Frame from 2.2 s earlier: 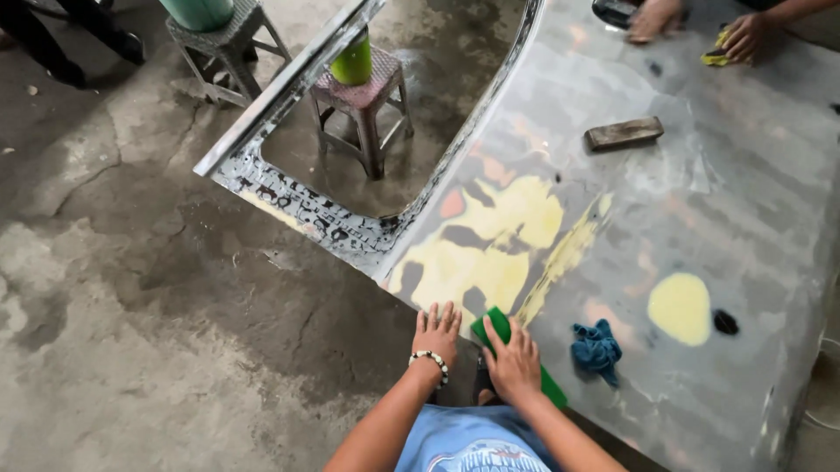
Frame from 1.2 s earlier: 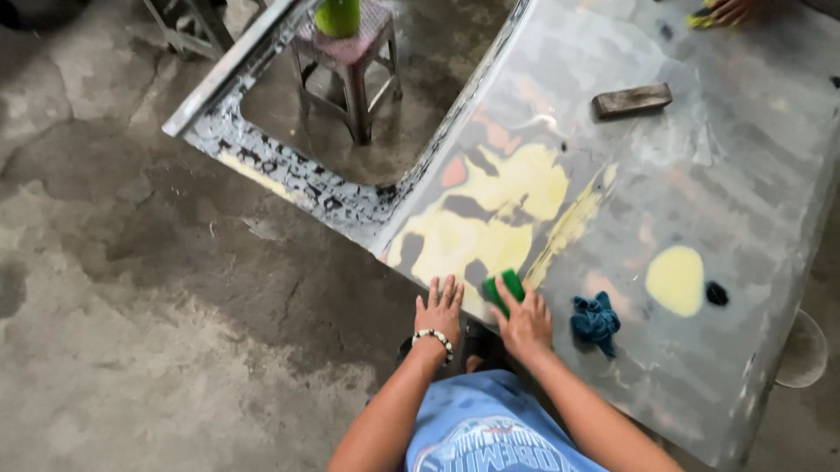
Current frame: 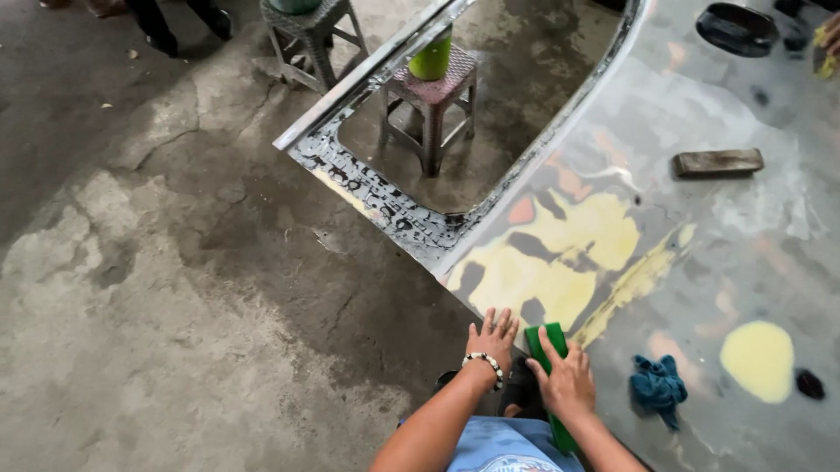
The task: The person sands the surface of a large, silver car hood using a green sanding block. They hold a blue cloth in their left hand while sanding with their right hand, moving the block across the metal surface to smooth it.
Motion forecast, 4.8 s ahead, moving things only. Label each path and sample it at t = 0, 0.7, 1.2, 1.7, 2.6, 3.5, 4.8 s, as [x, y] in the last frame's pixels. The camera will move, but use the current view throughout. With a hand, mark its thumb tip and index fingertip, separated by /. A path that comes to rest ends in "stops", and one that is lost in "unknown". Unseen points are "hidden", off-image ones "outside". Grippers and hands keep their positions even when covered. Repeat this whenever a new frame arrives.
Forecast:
green sanding block with sandpaper: [556, 380] [563, 361] [555, 374] [570, 352] [566, 363] [569, 373] [559, 376]
right hand: [534, 355]/[547, 323] [540, 338]/[554, 307] [531, 352]/[542, 319] [543, 333]/[557, 302] [542, 339]/[556, 308] [542, 354]/[558, 319] [538, 372]/[545, 334]

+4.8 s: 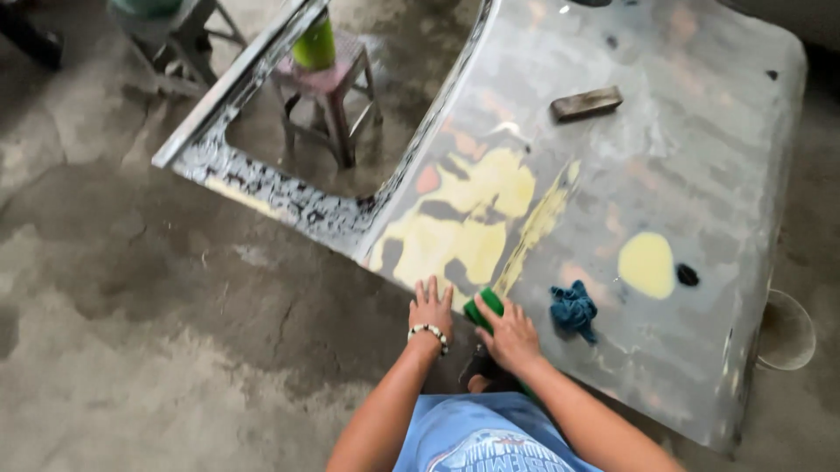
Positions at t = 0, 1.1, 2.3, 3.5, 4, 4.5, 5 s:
green sanding block with sandpaper: [496, 328] [508, 315] [502, 315] [515, 304] [540, 280] [555, 278] [539, 301]
left hand: [443, 318]/[448, 283] [444, 300]/[424, 283] [458, 310]/[433, 282] [530, 277]/[492, 255] [559, 330]/[541, 282] [560, 364]/[549, 305] [532, 347]/[526, 306]
right hand: [478, 330]/[477, 294] [480, 306]/[473, 274] [477, 313]/[471, 279] [519, 266]/[490, 268] [568, 245]/[515, 258] [584, 242]/[540, 239] [568, 267]/[572, 253]

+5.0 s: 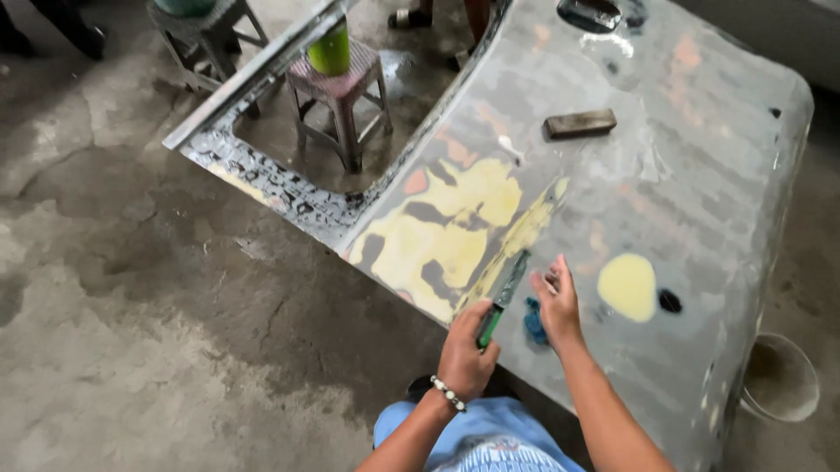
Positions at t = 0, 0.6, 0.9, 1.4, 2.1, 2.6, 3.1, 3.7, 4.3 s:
green sanding block with sandpaper: [501, 299] [502, 324] [486, 321] [481, 327] [478, 342] [486, 323] [505, 305] [514, 323] [590, 344]
left hand: [491, 343]/[489, 302] [466, 321]/[475, 307] [437, 299]/[474, 303] [454, 313]/[465, 315] [454, 313]/[473, 314] [455, 310]/[464, 309] [441, 295]/[458, 297] [457, 284]/[488, 292] [526, 296]/[559, 299]
right hand: [540, 273]/[548, 261] [489, 353]/[484, 300] [482, 350]/[482, 297] [472, 360]/[468, 303] [468, 371]/[460, 319] [475, 359]/[478, 301] [487, 331]/[507, 279] [502, 348]/[496, 299] [581, 374]/[572, 326]

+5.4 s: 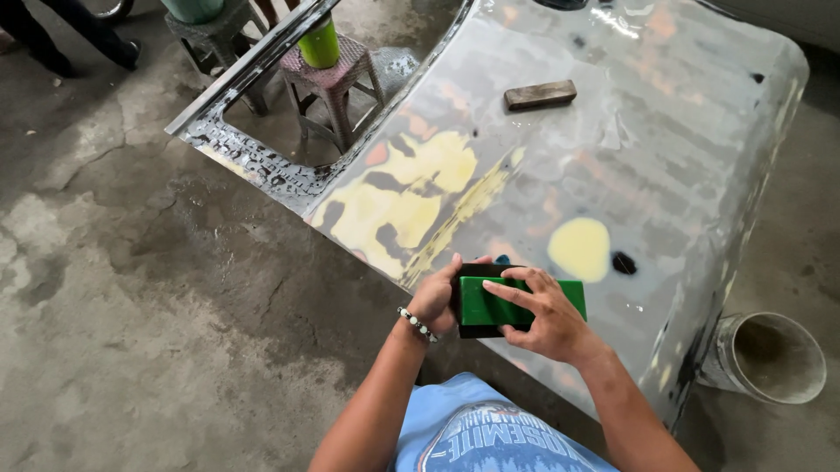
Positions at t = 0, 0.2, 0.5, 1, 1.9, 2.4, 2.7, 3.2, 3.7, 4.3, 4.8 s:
green sanding block with sandpaper: [516, 302] [521, 306] [521, 312] [513, 318] [554, 322] [561, 362] [528, 350] [454, 279] [423, 266] [414, 259] [421, 279]
blue cloth: [501, 260] [501, 260] [501, 260] [501, 260] [501, 260] [483, 294] [458, 298] [395, 268] [372, 243] stops
left hand: [458, 254]/[493, 260] [463, 256]/[498, 262] [462, 260]/[495, 266] [482, 290]/[490, 284] [475, 295]/[456, 281] [476, 313]/[473, 288] [468, 310]/[449, 300] [412, 266]/[403, 265] [381, 260]/[369, 240] [380, 268]/[373, 243] [376, 265]/[371, 242]
right hand: [507, 327]/[487, 284] [516, 334]/[495, 289] [519, 340]/[497, 292] [502, 344]/[484, 299] [536, 328]/[540, 297] [535, 360]/[540, 329] [502, 354]/[503, 322] [433, 285]/[433, 258] [398, 267]/[397, 242] [395, 266]/[393, 240] [397, 276]/[395, 250]

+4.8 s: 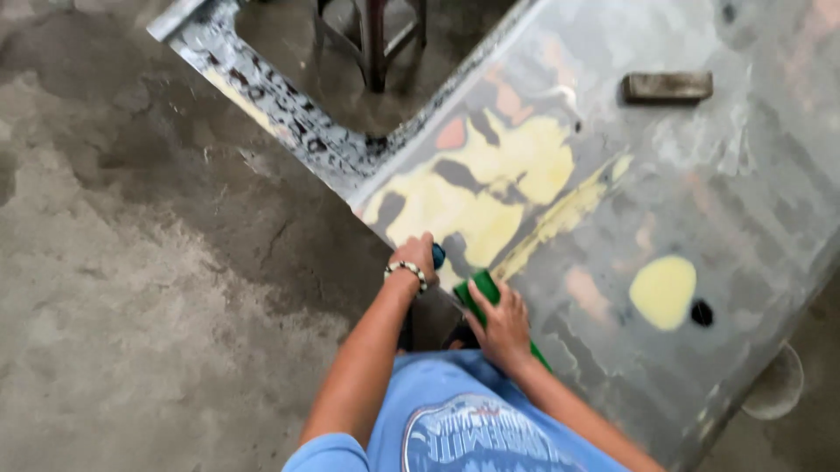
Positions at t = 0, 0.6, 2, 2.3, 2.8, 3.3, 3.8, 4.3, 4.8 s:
green sanding block with sandpaper: [496, 315] [486, 279] [490, 320] [473, 264] [482, 291] [481, 295] [485, 295] [479, 259] [479, 287]
blue cloth: [437, 256] [432, 253] [425, 259] [421, 255] [421, 262] [420, 256] [420, 255] [417, 259] [409, 257]
right hand: [465, 303]/[467, 271] [462, 286]/[464, 255] [462, 308]/[466, 275] [453, 268]/[456, 236] [454, 289]/[456, 255] [453, 289]/[455, 256] [455, 289]/[459, 255] [453, 245]/[465, 212] [454, 290]/[469, 258]

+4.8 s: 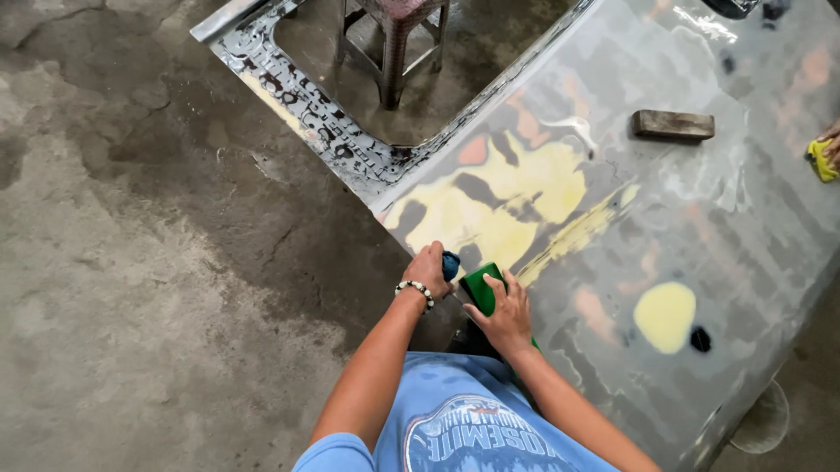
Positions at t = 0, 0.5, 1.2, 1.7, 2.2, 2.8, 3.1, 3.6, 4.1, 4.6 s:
green sanding block with sandpaper: [496, 304] [507, 312] [503, 296] [499, 306] [507, 295] [493, 321] [501, 288] [496, 314] [498, 324] [501, 302]
right hand: [470, 306]/[487, 275] [472, 294]/[482, 268] [475, 281]/[486, 257] [471, 296]/[482, 272] [489, 262]/[505, 247] [469, 290]/[483, 270] [477, 259]/[495, 242] [473, 279]/[486, 259] [471, 299]/[481, 278] [475, 276]/[486, 256]

